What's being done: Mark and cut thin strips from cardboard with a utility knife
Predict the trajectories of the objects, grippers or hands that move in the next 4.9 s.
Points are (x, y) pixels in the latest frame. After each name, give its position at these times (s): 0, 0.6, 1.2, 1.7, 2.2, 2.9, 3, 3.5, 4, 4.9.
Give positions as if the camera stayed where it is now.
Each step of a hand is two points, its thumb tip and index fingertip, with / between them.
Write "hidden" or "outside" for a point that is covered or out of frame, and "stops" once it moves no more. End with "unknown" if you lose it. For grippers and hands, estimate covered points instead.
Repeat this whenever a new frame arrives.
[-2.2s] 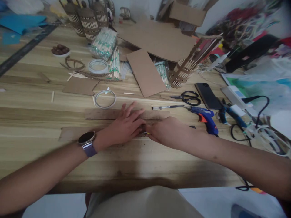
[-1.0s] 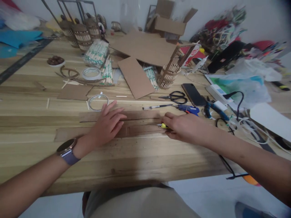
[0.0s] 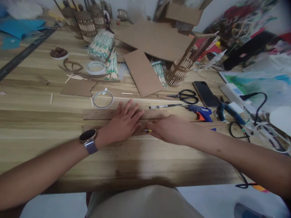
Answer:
yellow utility knife: (150, 130) (150, 131) (147, 131) (145, 132) (149, 132) (165, 131) (164, 131) (153, 130) (148, 131) (169, 130)
right hand: (151, 130)/(150, 129) (151, 130)/(149, 130) (158, 129)/(149, 130) (155, 129)/(147, 130) (160, 128)/(147, 129) (170, 127)/(160, 127) (170, 126)/(163, 127) (155, 131)/(151, 128) (151, 130)/(147, 129) (174, 128)/(165, 126)

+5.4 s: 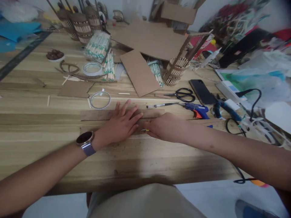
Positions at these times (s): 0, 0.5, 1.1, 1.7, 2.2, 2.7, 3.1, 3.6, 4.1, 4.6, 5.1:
yellow utility knife: (146, 130) (144, 131) (174, 127) (181, 123) (143, 131) (139, 131) (138, 131) (139, 131) (141, 131) (150, 132) (145, 131)
long scored cardboard strip: (145, 127) (143, 127) (149, 127) (155, 127) (152, 127) (150, 127) (149, 127) (150, 128) (149, 127) (148, 127) (152, 127)
left hand: (137, 125)/(141, 115) (137, 125)/(142, 115) (136, 124)/(141, 115) (132, 120)/(137, 111) (133, 121)/(135, 111) (134, 122)/(136, 112) stops
right hand: (149, 130)/(146, 128) (151, 127)/(145, 128) (175, 128)/(169, 124) (183, 126)/(178, 120) (145, 131)/(143, 129) (145, 129)/(139, 129) (147, 128)/(139, 128) (149, 128)/(140, 129) (153, 127)/(141, 128) (161, 128)/(150, 130) unknown

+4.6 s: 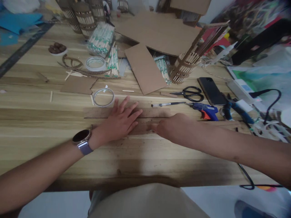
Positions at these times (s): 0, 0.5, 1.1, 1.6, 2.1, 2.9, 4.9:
yellow utility knife: (154, 131) (149, 131) (142, 130) (140, 129) (171, 130) (133, 129) (153, 130)
long scored cardboard strip: (153, 127) (157, 127) (155, 127) (154, 127) (157, 126) (167, 127) (164, 126)
left hand: (136, 121)/(141, 112) (136, 121)/(142, 112) (137, 121)/(141, 111) (137, 121)/(141, 111) (136, 121)/(141, 111) (124, 111)/(134, 106) (126, 116)/(132, 107)

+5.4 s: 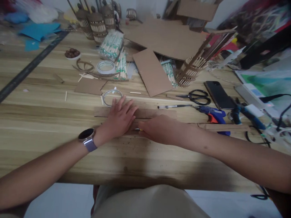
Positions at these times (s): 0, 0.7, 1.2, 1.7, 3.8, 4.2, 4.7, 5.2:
yellow utility knife: (140, 130) (139, 130) (171, 125) (168, 123) (145, 133) (159, 130) (139, 132) (156, 133)
long scored cardboard strip: (173, 128) (172, 128) (168, 127) (180, 129) (184, 127) (181, 128) (183, 129) (184, 128)
left hand: (133, 116)/(137, 108) (133, 116)/(137, 108) (133, 115)/(135, 107) (133, 117)/(137, 108) (138, 125)/(140, 113) (137, 122)/(140, 112) stops
right hand: (144, 130)/(144, 130) (151, 128)/(144, 130) (174, 132)/(166, 121) (167, 127)/(165, 122) (159, 130)/(150, 132) (159, 132)/(156, 131) (147, 129)/(142, 130) (165, 129)/(157, 131)

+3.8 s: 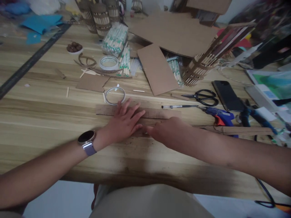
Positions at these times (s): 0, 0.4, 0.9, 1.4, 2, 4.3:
yellow utility knife: (147, 133) (162, 131) (142, 132) (159, 133) (138, 132) hidden
left hand: (141, 124)/(143, 113) (140, 121)/(143, 111) (139, 121)/(143, 111) (139, 122)/(143, 111) (134, 121)/(139, 110) (136, 125)/(141, 114)
right hand: (162, 131)/(153, 132) (162, 133)/(158, 131) (150, 129)/(145, 130) (168, 130)/(160, 132) (143, 132)/(141, 130) unknown

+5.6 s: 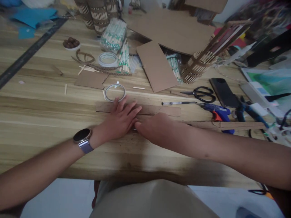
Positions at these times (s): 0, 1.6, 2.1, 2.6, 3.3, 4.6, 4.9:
yellow utility knife: (136, 129) (138, 132) (145, 132) (151, 132) (139, 132) (140, 132) (133, 131)
left hand: (136, 119)/(140, 109) (130, 136)/(131, 136) (127, 136)/(133, 136) (126, 136)/(133, 136) (128, 135)/(128, 136) (125, 133)/(125, 135) (125, 133)/(124, 135)
right hand: (148, 127)/(141, 128) (153, 128)/(146, 132) (152, 136)/(145, 137) (165, 127)/(158, 130) (148, 129)/(144, 133) (145, 131)/(143, 131) (141, 129)/(139, 132)

